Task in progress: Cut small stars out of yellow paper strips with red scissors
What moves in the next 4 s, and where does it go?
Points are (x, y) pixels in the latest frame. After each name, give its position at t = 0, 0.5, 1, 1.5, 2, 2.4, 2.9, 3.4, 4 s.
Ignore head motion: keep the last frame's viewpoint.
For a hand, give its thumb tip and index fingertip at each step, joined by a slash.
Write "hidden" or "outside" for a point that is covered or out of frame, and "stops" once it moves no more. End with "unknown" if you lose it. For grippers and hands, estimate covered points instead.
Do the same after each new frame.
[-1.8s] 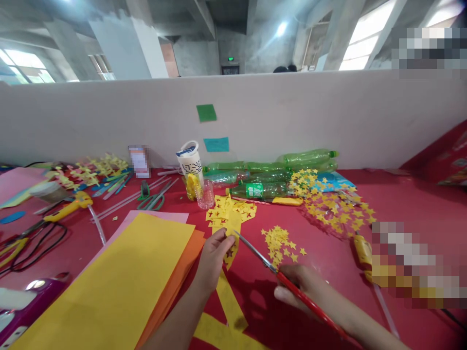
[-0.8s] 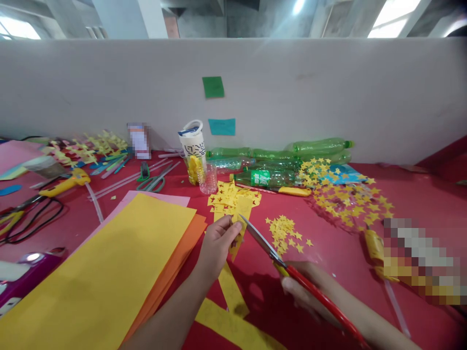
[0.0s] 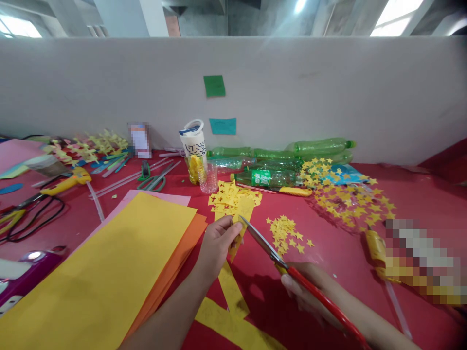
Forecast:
yellow paper strip with star cutouts: (239, 226) (239, 226) (242, 230) (245, 230) (245, 230) (243, 226) (236, 219) (235, 219) (237, 216)
left hand: (241, 223)/(242, 233) (241, 224)/(242, 231) (242, 224)/(243, 235) (245, 228)/(244, 250) (245, 228)/(246, 248) (243, 228)/(246, 240) (237, 221)/(239, 227) (236, 221)/(236, 230) (247, 227)/(246, 234)
right hand: (279, 275)/(298, 296) (277, 278)/(300, 296) (278, 276)/(298, 295) (279, 275)/(294, 302) (280, 274)/(295, 301) (280, 274)/(295, 297) (276, 278)/(293, 296) (276, 280)/(294, 298) (292, 271)/(300, 315)

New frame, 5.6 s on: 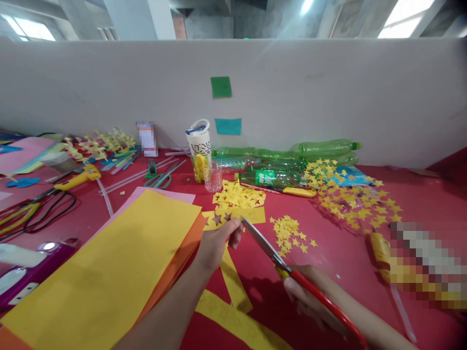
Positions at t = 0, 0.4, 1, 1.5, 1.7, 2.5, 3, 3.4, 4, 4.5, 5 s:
left hand: (237, 220)/(240, 234) (237, 220)/(240, 234) (236, 216)/(236, 234) (241, 219)/(244, 237) (244, 221)/(245, 237) (244, 221)/(246, 239) (241, 219)/(243, 234) (239, 217)/(241, 229) (248, 222)/(253, 241) (237, 214)/(238, 224) (231, 230)/(231, 226)
right hand: (281, 278)/(298, 300) (282, 276)/(297, 299) (281, 273)/(296, 296) (281, 280)/(296, 304) (281, 280)/(292, 305) (278, 275)/(294, 304) (280, 273)/(293, 298) (277, 275)/(292, 298) (278, 273)/(294, 296) (276, 273)/(294, 295) (280, 264)/(292, 289)

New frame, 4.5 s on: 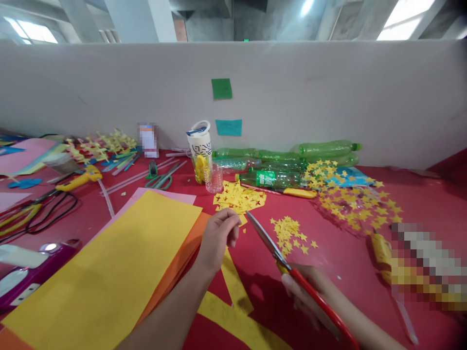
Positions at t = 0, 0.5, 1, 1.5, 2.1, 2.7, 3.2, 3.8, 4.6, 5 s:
red-handled scissors: (289, 268) (292, 264) (305, 250) (319, 249) (303, 262) (290, 276) (288, 274) stops
yellow paper strip with star cutouts: (236, 217) (237, 225) (268, 264) (282, 246) (272, 244) (235, 212) (235, 210) (234, 209) (240, 213) (240, 213)
left hand: (238, 215)/(239, 224) (232, 230)/(232, 227) (267, 258)/(267, 259) (270, 241)/(271, 261) (265, 236)/(259, 244) (235, 210)/(232, 217) (235, 213)/(233, 220) (231, 208)/(228, 216) (237, 214)/(237, 222) (237, 214)/(237, 222)
right hand: (277, 274)/(295, 296) (281, 265)/(293, 290) (284, 263)/(288, 264) (294, 252)/(298, 260) (288, 265)/(299, 274) (281, 292)/(297, 299) (277, 287)/(298, 298) (278, 287)/(297, 299) (282, 276)/(289, 299) (282, 274)/(295, 299)

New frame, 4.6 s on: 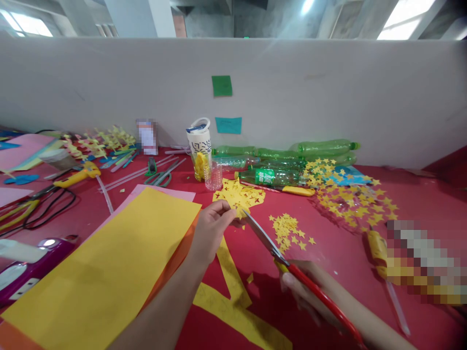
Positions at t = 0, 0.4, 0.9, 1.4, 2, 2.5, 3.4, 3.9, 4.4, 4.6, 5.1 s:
left hand: (237, 210)/(236, 218) (237, 210)/(236, 218) (237, 210)/(236, 217) (237, 210)/(237, 218) (246, 217)/(246, 214) (242, 220)/(244, 213) (239, 211)/(237, 216) (239, 210)/(233, 215) (241, 209)/(238, 220) (239, 209)/(237, 220) (242, 210)/(240, 220)
right hand: (280, 270)/(287, 292) (280, 268)/(293, 292) (280, 270)/(296, 294) (279, 270)/(293, 292) (283, 270)/(291, 293) (277, 271)/(294, 293) (278, 271)/(295, 291) stops

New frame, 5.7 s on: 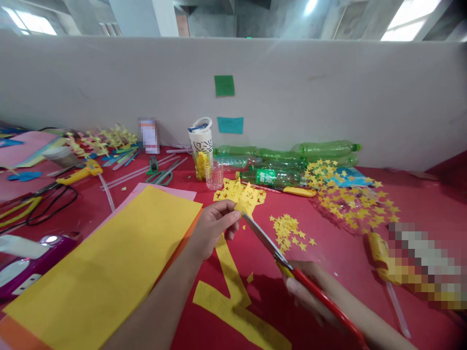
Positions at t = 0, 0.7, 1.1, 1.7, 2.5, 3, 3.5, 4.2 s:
yellow paper strip with star cutouts: (243, 205) (244, 206) (244, 206) (244, 205) (245, 206) (246, 208) (246, 206) (255, 211)
left hand: (240, 211)/(238, 217) (241, 215)/(236, 221) (240, 216)/(235, 220) (239, 214)/(236, 219) (245, 216)/(243, 226) (247, 216)/(244, 227) (244, 214)/(241, 224) (243, 211)/(243, 219)
right hand: (284, 278)/(303, 294) (280, 276)/(300, 292) (280, 278)/(299, 292) (281, 276)/(297, 293) (281, 275)/(292, 296) (281, 271)/(292, 293) stops

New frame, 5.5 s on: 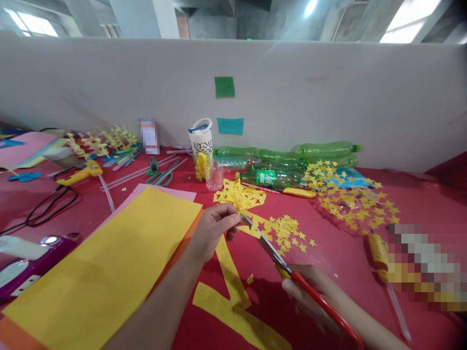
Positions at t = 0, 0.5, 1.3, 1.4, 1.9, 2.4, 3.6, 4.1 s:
red-handled scissors: (290, 271) (291, 271) (290, 271) (290, 271) (289, 271) (289, 271) (305, 256) (305, 253)
yellow paper strip with star cutouts: (256, 227) (256, 225) (254, 210) (253, 209) (252, 209) (254, 213) hidden hidden
left hand: (240, 216)/(238, 223) (240, 215)/(238, 223) (242, 217)/(239, 223) (243, 217)/(239, 224) (243, 216)/(240, 222) (244, 218)/(241, 223) (284, 264)/(283, 266) (279, 259)/(278, 263)
right hand: (277, 281)/(297, 298) (276, 282)/(297, 297) (279, 279)/(296, 298) (279, 279)/(295, 298) (278, 274)/(292, 297) (276, 277)/(293, 298) (282, 263)/(286, 266) (283, 260)/(287, 265)

